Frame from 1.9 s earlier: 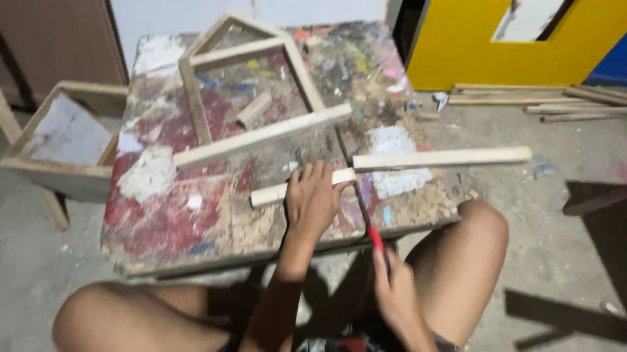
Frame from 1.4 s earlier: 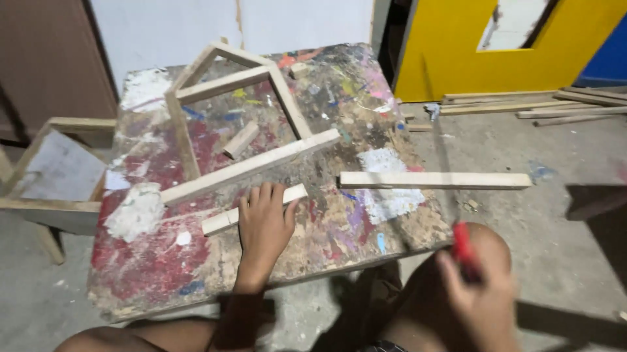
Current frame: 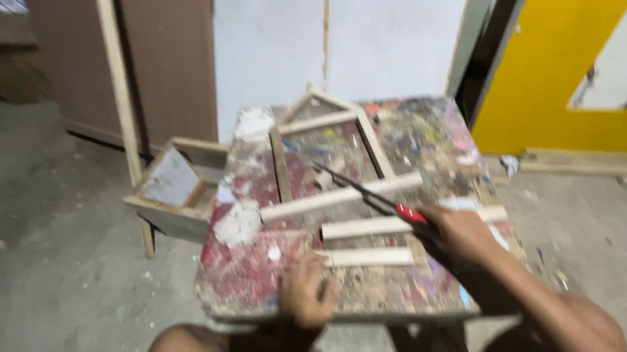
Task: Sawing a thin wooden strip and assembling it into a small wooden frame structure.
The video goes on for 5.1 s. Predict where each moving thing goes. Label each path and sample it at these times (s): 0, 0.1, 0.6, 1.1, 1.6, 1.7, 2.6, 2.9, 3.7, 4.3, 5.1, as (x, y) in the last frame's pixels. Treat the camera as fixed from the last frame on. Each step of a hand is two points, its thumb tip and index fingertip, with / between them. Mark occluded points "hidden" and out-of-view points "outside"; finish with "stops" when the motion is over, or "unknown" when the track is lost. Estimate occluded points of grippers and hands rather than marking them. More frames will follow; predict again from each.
red-handled hand saw: (397, 207) (391, 210) (396, 187) (405, 172) (388, 189) (391, 184) (461, 165) (547, 135) (408, 163) (397, 164) (397, 164)
house-shaped wooden frame: (325, 152) (325, 152) (325, 152) (325, 153) (323, 141) (323, 132) (349, 124) (359, 118) (285, 115) (270, 114) (282, 109)
medium-length wooden strip: (392, 225) (395, 227) (397, 212) (408, 210) (389, 227) (389, 226) (441, 214) (468, 196) (400, 197) (392, 199) (416, 192)
left hand: (332, 283)/(324, 259) (354, 282)/(339, 250) (364, 260)/(346, 231) (290, 186)/(276, 177) (285, 186)/(283, 174) (284, 187)/(267, 168) (296, 193)/(295, 194) (318, 199)/(313, 199) (265, 207)/(253, 201) (274, 194)/(250, 189) (256, 186)/(262, 177)
right hand: (418, 231)/(419, 222) (417, 236)/(415, 227) (416, 220)/(415, 211) (424, 229)/(425, 207) (410, 241)/(406, 215) (412, 240)/(407, 213) (482, 238)/(474, 200) (522, 218)/(523, 186) (433, 194)/(442, 183) (390, 218)/(389, 187) (405, 199)/(396, 177)

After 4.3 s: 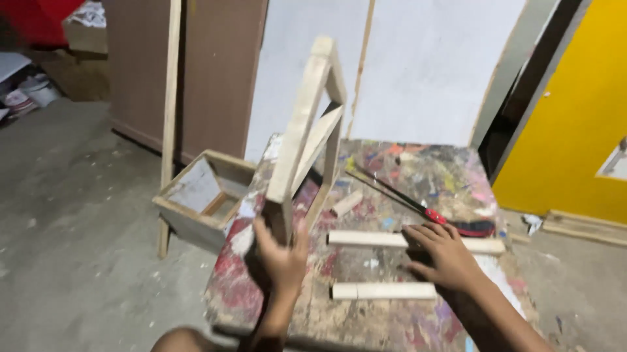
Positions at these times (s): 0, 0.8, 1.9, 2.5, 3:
house-shaped wooden frame: (309, 147) (319, 144) (304, 155) (339, 159) (314, 146)
medium-length wooden strip: (411, 242) (439, 240) (459, 236) (448, 262) (448, 262)
left hand: (301, 220)/(279, 212) (288, 212)/(293, 203) (277, 210)/(285, 204) (310, 223)/(306, 219) (280, 201)/(283, 194)
right hand: (407, 260)/(410, 228) (427, 245)/(421, 222) (438, 240)/(428, 215) (404, 308)/(402, 294) (398, 302)/(402, 279)

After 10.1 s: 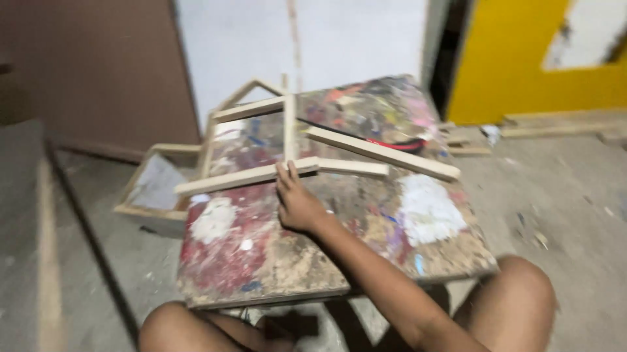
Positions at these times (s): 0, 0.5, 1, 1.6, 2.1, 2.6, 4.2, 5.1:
house-shaped wooden frame: (251, 137) (234, 138) (234, 138) (234, 138) (234, 138) (234, 138) (217, 106) (226, 114)
medium-length wooden strip: (382, 154) (382, 154) (382, 154) (382, 154) (382, 154) (382, 154) (405, 104) (322, 161)
very long wooden strip: hidden (116, 272) (194, 226) (236, 261) (278, 245) (252, 247) (239, 245) (239, 245)

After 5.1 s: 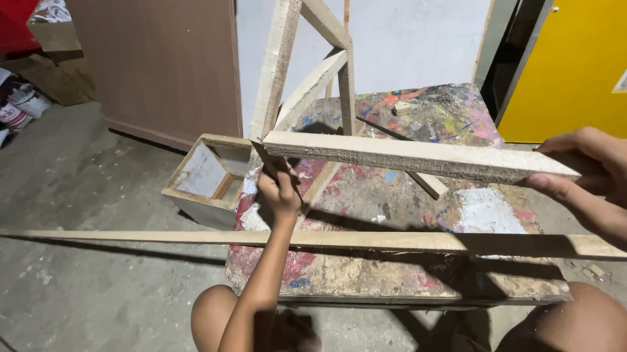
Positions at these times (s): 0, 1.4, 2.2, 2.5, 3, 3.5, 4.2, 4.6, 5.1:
house-shaped wooden frame: (306, 103) (314, 96) (311, 100) (311, 100) (313, 98) (312, 98) (311, 98) (309, 103) (326, 96)
medium-length wooden strip: (426, 159) (435, 178) (427, 174) (428, 174) (428, 176) (428, 177) (425, 176) (421, 179) (513, 151)
left hand: (281, 170)/(295, 172) (276, 156)/(282, 153) (279, 156)/(283, 153) (279, 156)/(284, 153) (281, 155)/(287, 153) (280, 155)/(286, 151) (278, 154)/(284, 149) (280, 158)/(282, 151) (295, 160)/(284, 148)
right hand: (536, 180)/(543, 159) (497, 210)/(481, 165) (488, 188)/(428, 158) (501, 196)/(426, 163) (493, 198)/(408, 163) (487, 197)/(418, 166) (485, 195)/(413, 161) (485, 201)/(416, 171) (568, 286)/(564, 211)

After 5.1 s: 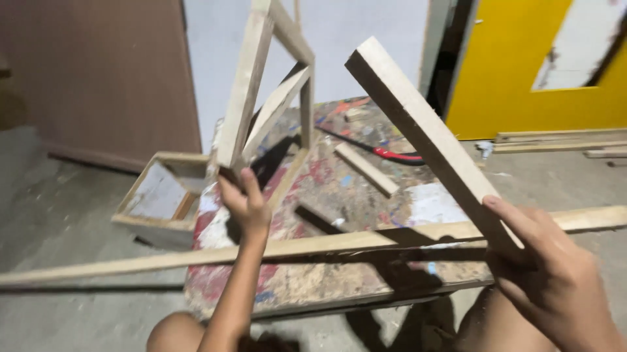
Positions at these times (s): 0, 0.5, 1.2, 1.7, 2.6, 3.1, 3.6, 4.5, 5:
house-shaped wooden frame: (272, 110) (304, 113) (315, 157) stops
medium-length wooden strip: (441, 152) (527, 136) (426, 166) (437, 183) (369, 202) (354, 202) (351, 209) (429, 248) (401, 234)
very long wooden strip: (309, 245) (309, 245) (309, 245) (309, 245) (310, 245) (253, 240) (223, 241) (217, 250) (217, 250)
left hand: (249, 174)/(238, 162) (243, 115)/(256, 123) (432, 230)/(430, 220) (441, 252)/(447, 252) (333, 237)/(330, 230) (322, 238)/(316, 224) (324, 228)/(318, 217) (451, 247)/(429, 236) (397, 247)/(386, 227)
right hand: (502, 269)/(491, 202) (559, 264)/(582, 199) (423, 273)/(447, 225) (402, 307)/(436, 247) (580, 203)/(568, 223) (555, 202)/(548, 218) (484, 208)/(477, 212) unknown

